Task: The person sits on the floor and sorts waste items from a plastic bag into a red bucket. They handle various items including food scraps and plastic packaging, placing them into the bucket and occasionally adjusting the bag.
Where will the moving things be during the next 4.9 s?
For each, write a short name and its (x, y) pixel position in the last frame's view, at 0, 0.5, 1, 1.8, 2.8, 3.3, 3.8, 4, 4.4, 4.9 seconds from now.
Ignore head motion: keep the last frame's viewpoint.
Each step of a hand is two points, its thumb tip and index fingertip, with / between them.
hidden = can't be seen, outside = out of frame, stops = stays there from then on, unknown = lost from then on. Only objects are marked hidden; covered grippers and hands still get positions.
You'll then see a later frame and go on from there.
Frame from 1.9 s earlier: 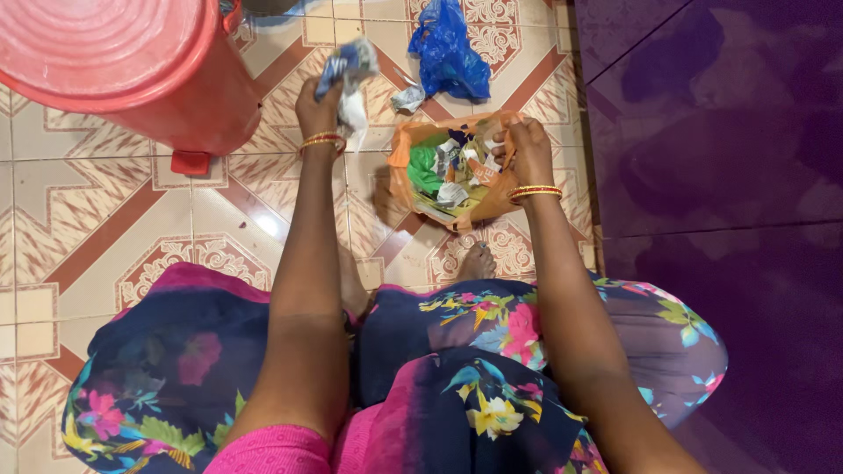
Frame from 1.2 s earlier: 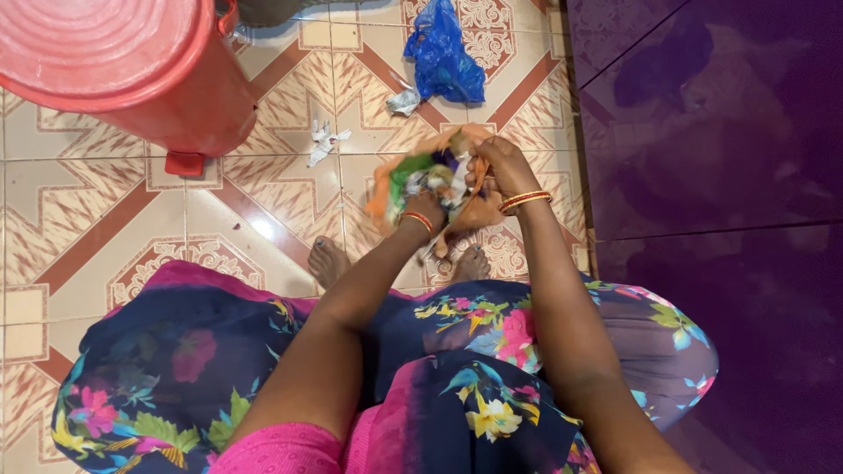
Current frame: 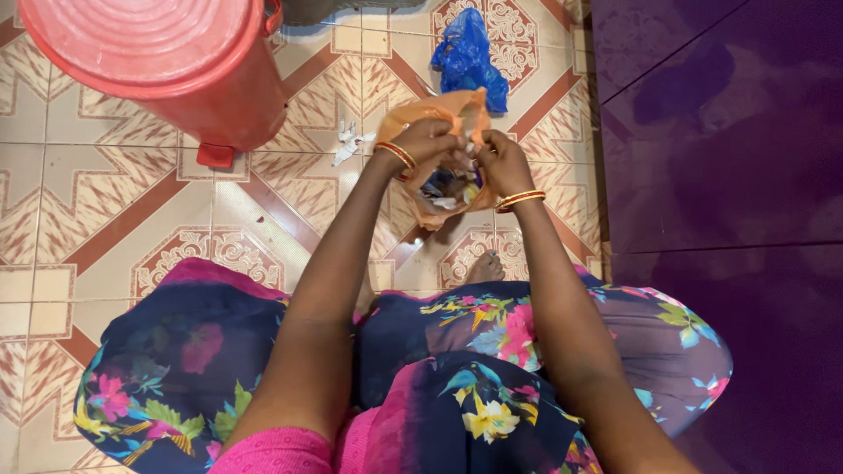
orange plastic bag of waste: (439, 158) (437, 172) (399, 101) (399, 134) (467, 177) (466, 147) (461, 135) (454, 135) (437, 127) (410, 131)
small crumpled white paper wad: (427, 103) (427, 103) (427, 103) (427, 103) (427, 103) (427, 103) (413, 196) (394, 187) (364, 172) (324, 153)
left hand: (460, 142)/(456, 149) (467, 138)/(456, 148) (428, 62)/(422, 64) (401, 117)/(387, 123) (471, 142)/(459, 150) (399, 98)/(401, 94) (401, 226)/(419, 201) (377, 192)/(383, 180) (331, 174)/(337, 152) (336, 161)/(323, 163)
right hand: (477, 152)/(474, 142) (460, 163)/(455, 154) (500, 168)/(499, 166) (494, 176)/(494, 174) (470, 160)/(483, 154) (527, 125)/(525, 131) (504, 115)/(498, 117) (501, 117)/(494, 120) (491, 124)/(479, 121) (478, 128)/(468, 129)

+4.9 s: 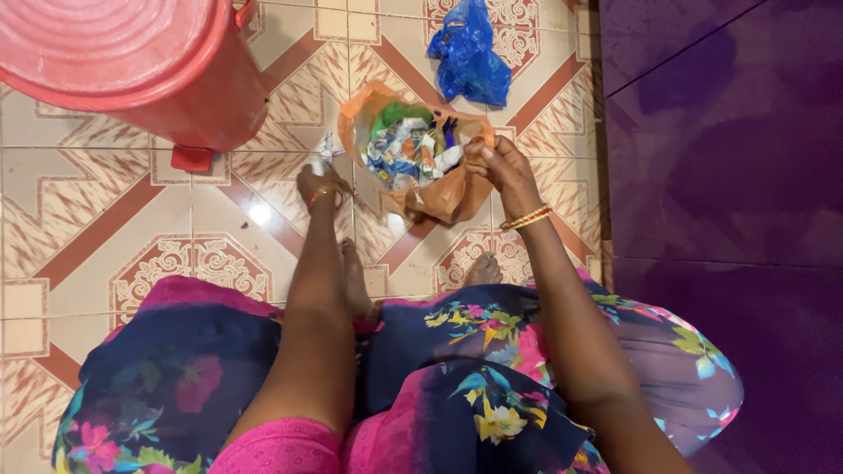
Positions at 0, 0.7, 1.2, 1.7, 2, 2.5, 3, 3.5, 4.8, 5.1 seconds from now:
orange plastic bag of waste: (415, 151) (443, 177) (451, 172) (440, 166) (447, 170) (428, 167) (382, 175) (446, 173) (415, 165) (424, 180)
red pedal bin with hinged lid: (138, 68) (138, 68) (138, 68) (138, 68) (138, 68) (138, 68) (138, 68) (138, 68) (200, 77) (241, 118)
small crumpled white paper wad: (319, 165) (472, 147) (459, 173) hidden hidden hidden hidden hidden hidden hidden
left hand: (329, 167)/(315, 168) (463, 155)/(452, 130) (439, 177)/(432, 168) (401, 154)/(368, 122) (392, 156)/(384, 155) (384, 134)/(387, 138) (402, 134)/(392, 136) (441, 126)/(429, 126) (226, 101)/(221, 88) (323, 114)/(324, 112)
right hand: (489, 151)/(477, 150) (498, 150)/(496, 143) (491, 158)/(504, 121) (482, 124)/(491, 96) (496, 130)/(502, 108) (482, 133)/(483, 123) (409, 171)/(411, 141) (468, 164)/(474, 129) (459, 140)/(462, 144) (461, 144)/(465, 148)

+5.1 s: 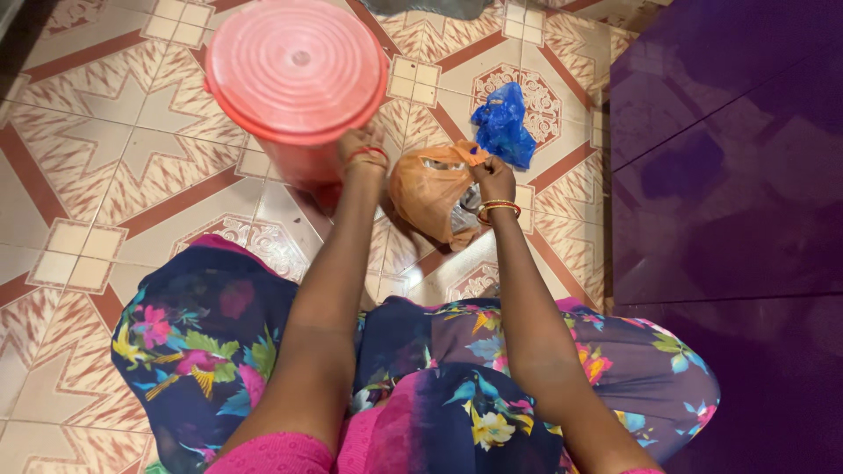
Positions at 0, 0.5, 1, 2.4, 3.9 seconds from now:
orange plastic bag of waste: (437, 194) (445, 199) (442, 194) (475, 227) (495, 214)
red pedal bin with hinged lid: (303, 99) (331, 114) (340, 109) (419, 138) (420, 140)
left hand: (363, 124)/(363, 124) (461, 133)/(438, 82) (388, 143)/(388, 94) (458, 179)/(456, 130) (494, 150)/(483, 144)
right hand: (474, 166)/(477, 171) (478, 169)/(483, 174) (476, 166)/(480, 170) (492, 148)/(494, 160) (511, 132)/(510, 141)

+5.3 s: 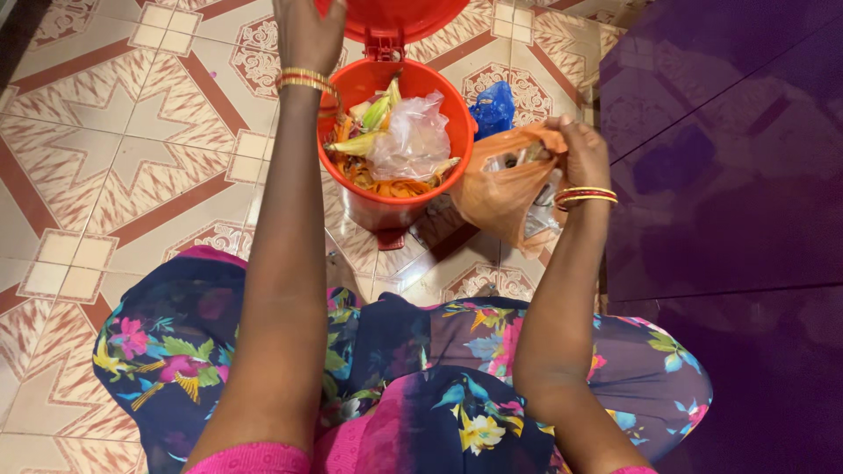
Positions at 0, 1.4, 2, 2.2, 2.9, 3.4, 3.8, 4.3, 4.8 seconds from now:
orange plastic bag of waste: (511, 187) (412, 122) (398, 134) (400, 134) (410, 121) (406, 111) (398, 130) (403, 131) (405, 123)
left hand: (344, 10)/outside (401, 113)/(394, 84) (394, 129)/(389, 114) (400, 140)/(397, 116) (387, 93)/(379, 96) (394, 146)/(379, 92) (413, 179)/(403, 138) (414, 172)/(407, 132) (408, 171)/(404, 123)
right hand: (564, 116)/(551, 126) (439, 136)/(440, 101) (428, 153)/(444, 118) (434, 159)/(442, 126) (438, 207)/(463, 136) (427, 173)/(449, 118) (423, 183)/(436, 159) (432, 183)/(438, 157) (454, 170)/(488, 119)

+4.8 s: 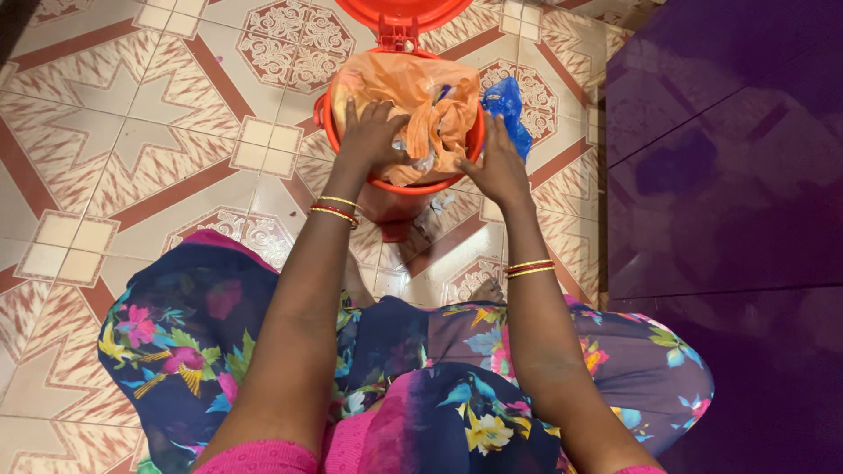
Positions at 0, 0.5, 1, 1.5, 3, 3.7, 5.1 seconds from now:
orange plastic bag of waste: (408, 116) (402, 113) (397, 125) (394, 118) (396, 125) (395, 130) (401, 132)
left hand: (411, 164)/(407, 116) (427, 106)/(408, 54) (431, 147)/(433, 133) (425, 137)/(427, 121) (387, 114)/(373, 91) (405, 156)/(387, 142) (331, 106)/(318, 121)
right hand: (457, 162)/(492, 112) (417, 170)/(432, 136) (461, 166)/(463, 160) (450, 161)/(459, 151) (419, 172)/(419, 145) (416, 167)/(423, 128) (400, 184)/(407, 149)

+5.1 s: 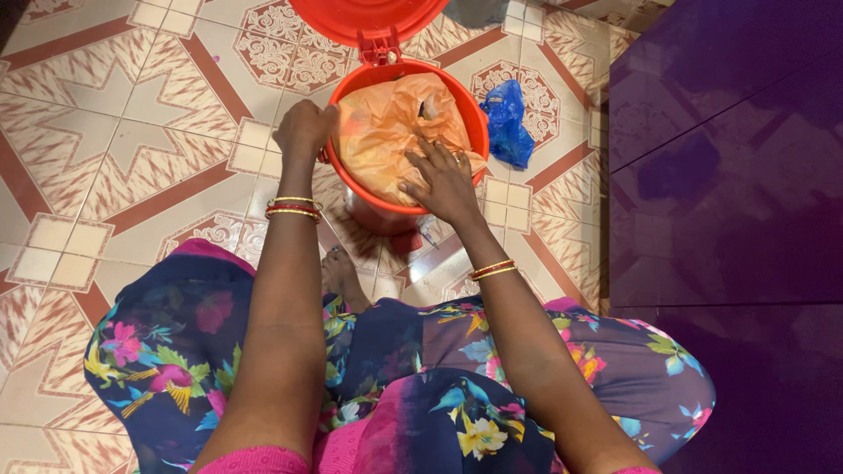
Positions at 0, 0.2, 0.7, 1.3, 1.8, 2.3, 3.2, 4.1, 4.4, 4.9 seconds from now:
orange plastic bag of waste: (402, 136) (400, 135) (398, 137) (364, 130) (328, 113) (330, 114) (339, 115) (358, 106) (385, 80) (509, 129)
red pedal bin with hinged lid: (403, 145) (403, 145) (398, 150) (364, 142) (343, 138) stops
left hand: (331, 108)/(317, 124) (332, 111)/(328, 121) (334, 101)/(310, 96) (328, 111)/(290, 87) (401, 121)/(365, 66) (398, 149)/(375, 103) (360, 167)/(353, 119) (331, 64)/(332, 54) (341, 32)/(338, 22) (485, 92)/(493, 94)
right hand: (400, 189)/(408, 152) (401, 185)/(411, 147) (458, 147)/(489, 120) (437, 165)/(432, 156) (435, 172)/(429, 166) (426, 169)/(426, 153) (386, 196)/(391, 156) (499, 151)/(502, 132) (498, 163)/(509, 142) (574, 149)/(551, 133)

